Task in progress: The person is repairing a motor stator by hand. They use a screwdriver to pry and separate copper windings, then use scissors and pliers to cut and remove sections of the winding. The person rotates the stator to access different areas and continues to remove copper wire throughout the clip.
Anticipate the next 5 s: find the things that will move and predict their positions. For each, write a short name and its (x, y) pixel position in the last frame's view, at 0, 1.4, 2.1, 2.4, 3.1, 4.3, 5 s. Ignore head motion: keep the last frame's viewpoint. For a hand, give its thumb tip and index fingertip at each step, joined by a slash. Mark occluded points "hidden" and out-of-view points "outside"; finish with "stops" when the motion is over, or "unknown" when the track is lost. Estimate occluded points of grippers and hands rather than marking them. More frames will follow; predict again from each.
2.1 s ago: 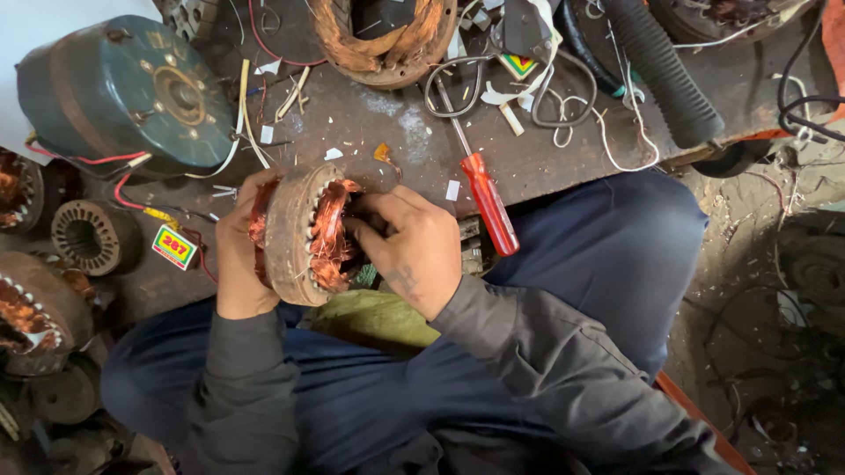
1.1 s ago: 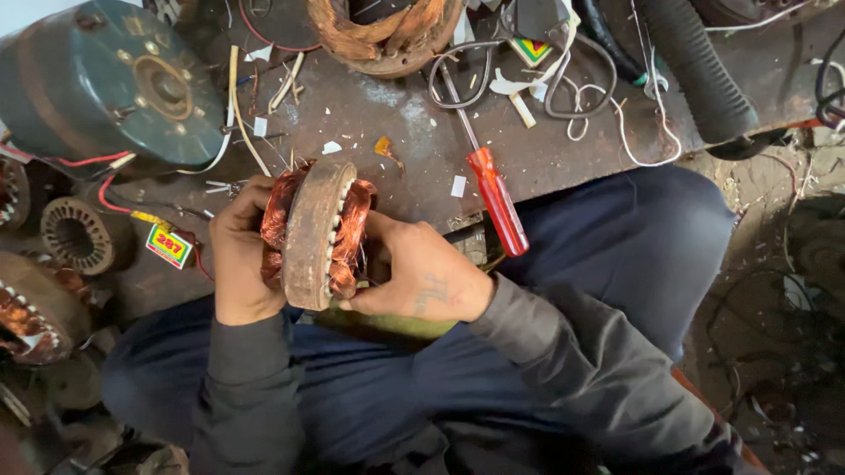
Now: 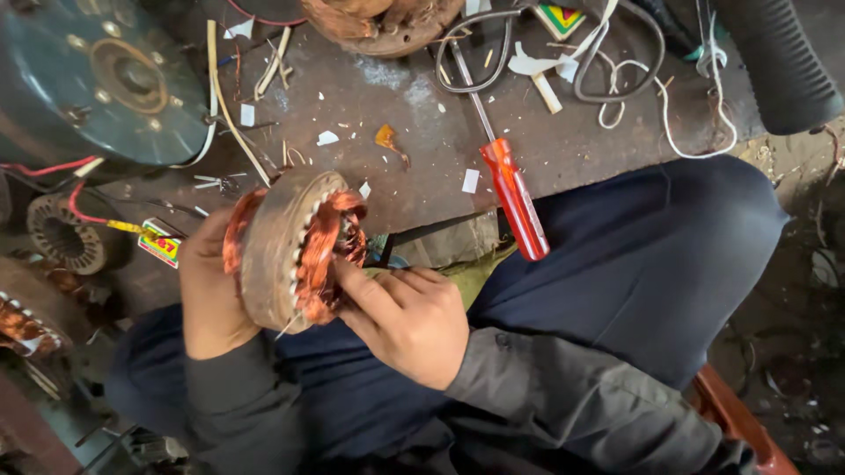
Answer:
copper-wound motor stator: (296, 251) (303, 232) (300, 234) (302, 229) (299, 230) (239, 248) (240, 216)
left hand: (273, 229)/(266, 198) (211, 271)/(244, 206) (197, 271)/(246, 204) (200, 271)/(246, 207) (249, 280)/(222, 244) (138, 331)/(185, 207) (146, 270)/(155, 187)
right hand: (343, 312)/(338, 260) (422, 255)/(411, 230) (373, 259)/(365, 243) (376, 240)/(374, 226) (372, 255)/(361, 245) (337, 284)/(302, 222) (329, 294)/(315, 252)

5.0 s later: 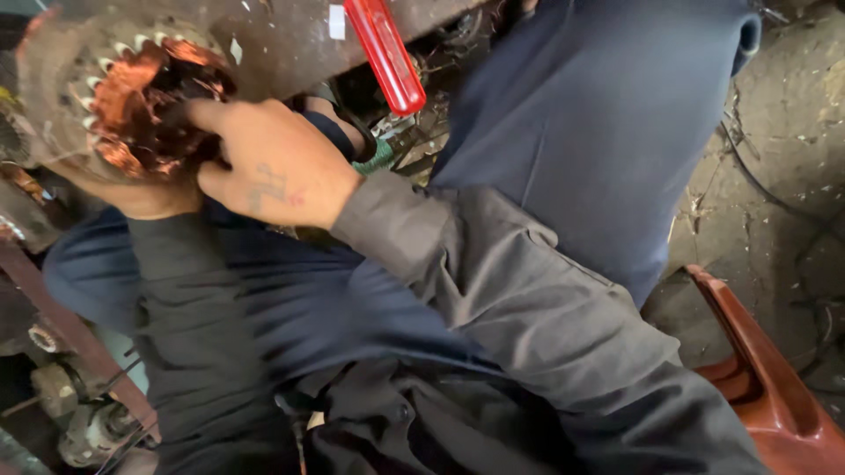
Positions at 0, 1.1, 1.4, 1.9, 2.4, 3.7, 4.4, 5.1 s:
copper-wound motor stator: (129, 92) (164, 94) (162, 85) (191, 88) (206, 85) (186, 133) (190, 152) (204, 175)
left hand: (47, 147)/(60, 72) (196, 134)/(77, 121) (78, 118)/(118, 60) (94, 114)/(124, 76) (116, 110)/(158, 68) (78, 160)/(139, 145) (95, 157)/(170, 119) (61, 166)/(131, 91)
right hand: (215, 169)/(203, 129) (215, 113)/(212, 99) (207, 228)/(184, 137) (226, 215)/(205, 125) (290, 104)/(292, 96) (296, 75)/(275, 65) (290, 51)/(251, 75) (314, 57)/(279, 65)

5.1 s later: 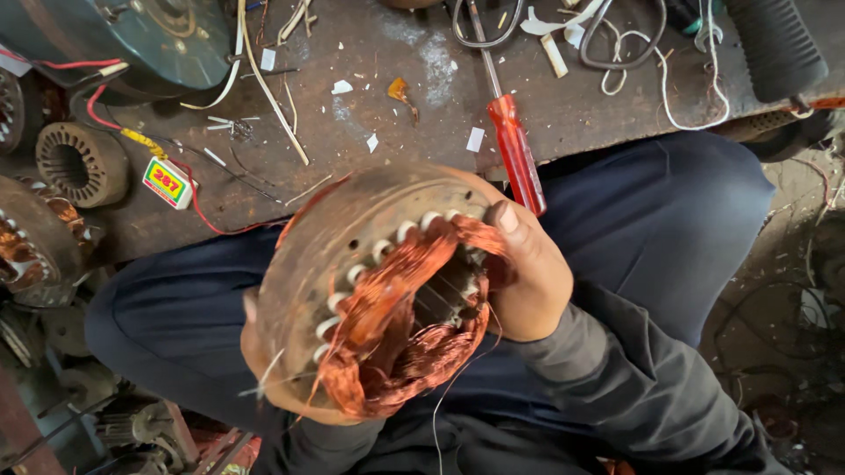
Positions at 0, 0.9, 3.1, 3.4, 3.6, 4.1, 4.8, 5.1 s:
copper-wound motor stator: (383, 290) (318, 177) (357, 95) (353, 94) (356, 95) (309, 140) (348, 141) (338, 150)
left hand: (255, 279)/(340, 218) (260, 213)/(288, 161) unknown
right hand: (509, 203)/(425, 173) (368, 158)/(382, 142) (385, 144)/(379, 123) (375, 134)/(363, 109) (380, 143)/(382, 129) (353, 160)/(354, 142) (403, 171)/(402, 130) (383, 210)/(379, 158)

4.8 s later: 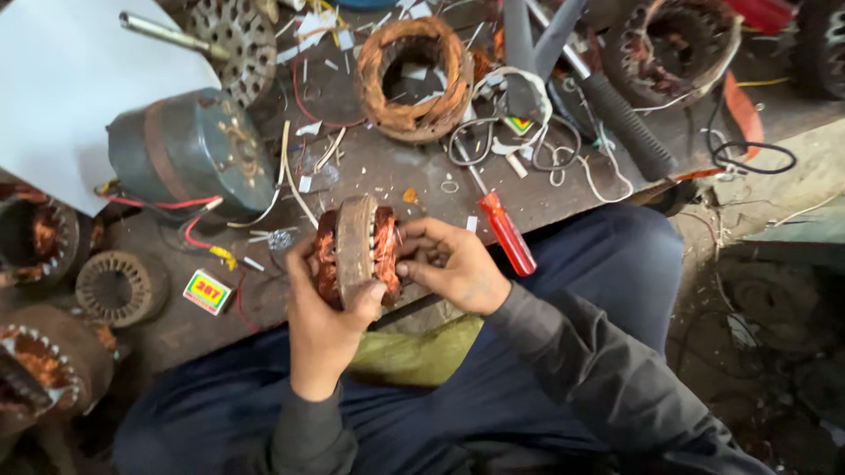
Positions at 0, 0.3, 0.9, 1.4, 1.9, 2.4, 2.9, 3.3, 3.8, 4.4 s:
copper-wound motor stator: (357, 253) (349, 261) (349, 267) (327, 257) (332, 255) (327, 291) (350, 330) (354, 340) (333, 353) (316, 346)
left hand: (381, 284)/(328, 235) (367, 299)/(348, 253) (358, 299)/(340, 262) (289, 282)/(297, 251) (291, 278)/(302, 242) (269, 334)/(295, 254) (258, 379)/(313, 290) (315, 420)/(310, 316) (226, 409)/(310, 340) (236, 354)/(303, 357)
right hand: (400, 271)/(394, 241) (390, 302)/(378, 264) (383, 313)/(380, 283) (352, 312)/(352, 278) (412, 243)/(411, 216) (390, 282)/(380, 232) (431, 335)/(407, 272) (435, 354)/(397, 273) (434, 356)/(410, 286) (442, 341)/(419, 298)

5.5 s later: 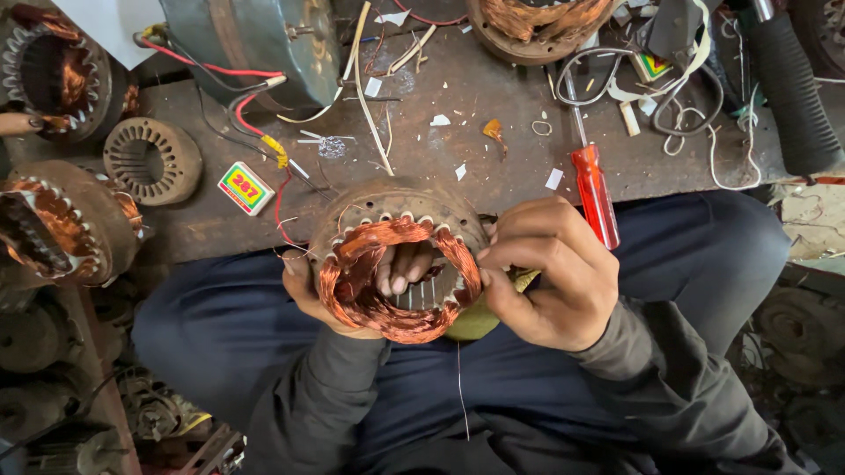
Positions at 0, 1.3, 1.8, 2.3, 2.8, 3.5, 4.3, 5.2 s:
copper-wound motor stator: (399, 260) (397, 244) (399, 255) (403, 249) (402, 247) (438, 286) (423, 189) (439, 165)
yellow-green 287 matchbox: (650, 65) (650, 65) (650, 65) (650, 65) (650, 65) (650, 65) (650, 65) (660, 50)
white cloth strip: (689, 66) (689, 66) (689, 66) (689, 66) (689, 66) (689, 66) (689, 66) (658, 71)
left hand: (276, 263)/(374, 285) (288, 214)/(368, 212) (297, 189)/(381, 155) (296, 192)/(388, 159) (288, 198)/(376, 157) (410, 350)/(386, 215) (370, 180)/(376, 134) (440, 145)/(400, 91)
right hand: (487, 265)/(491, 249) (492, 253)/(488, 209) (491, 276)/(497, 236) (501, 266)/(501, 233) (500, 254)/(496, 226) (504, 259)/(469, 228) (463, 249)/(456, 199) (664, 117)/(708, 54)

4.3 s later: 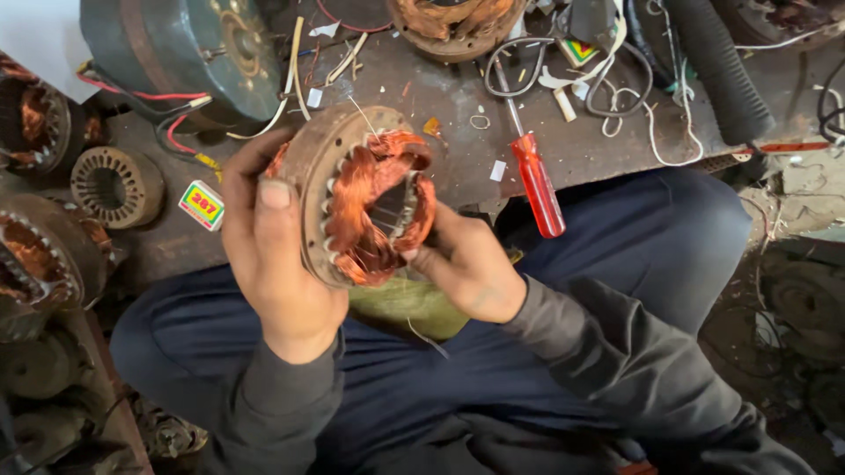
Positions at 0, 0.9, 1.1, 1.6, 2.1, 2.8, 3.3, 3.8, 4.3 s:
copper-wound motor stator: (354, 195) (366, 170) (367, 169) (349, 172) (359, 175) (356, 162) (346, 168) (354, 166) (353, 165)
large metal scissors: (586, 21) (599, 13) (613, 22) (642, 31) (737, 258) (491, 337) (447, 314) (448, 311) (453, 305)
yellow-green 287 matchbox: (577, 50) (580, 29) (589, 25) (570, 30) (563, 39) stops
white cloth strip: (607, 58) (583, 51) (569, 38) (528, 52) (633, 150) stops
left hand: (271, 195)/(289, 147) (361, 151)/(319, 101) (359, 146)/(319, 91) (334, 159)/(307, 93) (353, 163)/(326, 96) (346, 132)/(359, 106) (344, 143)/(363, 122) (352, 140)/(367, 115) (350, 135)/(366, 127)
right hand: (412, 250)/(401, 200) (601, 96)/(631, 28) (591, 65)/outside (670, 70)/(715, 26) (741, 185)/(746, 156) (514, 345)/(462, 327) (469, 330)/(416, 305) (469, 330)/(417, 306) (477, 332)/(422, 302)

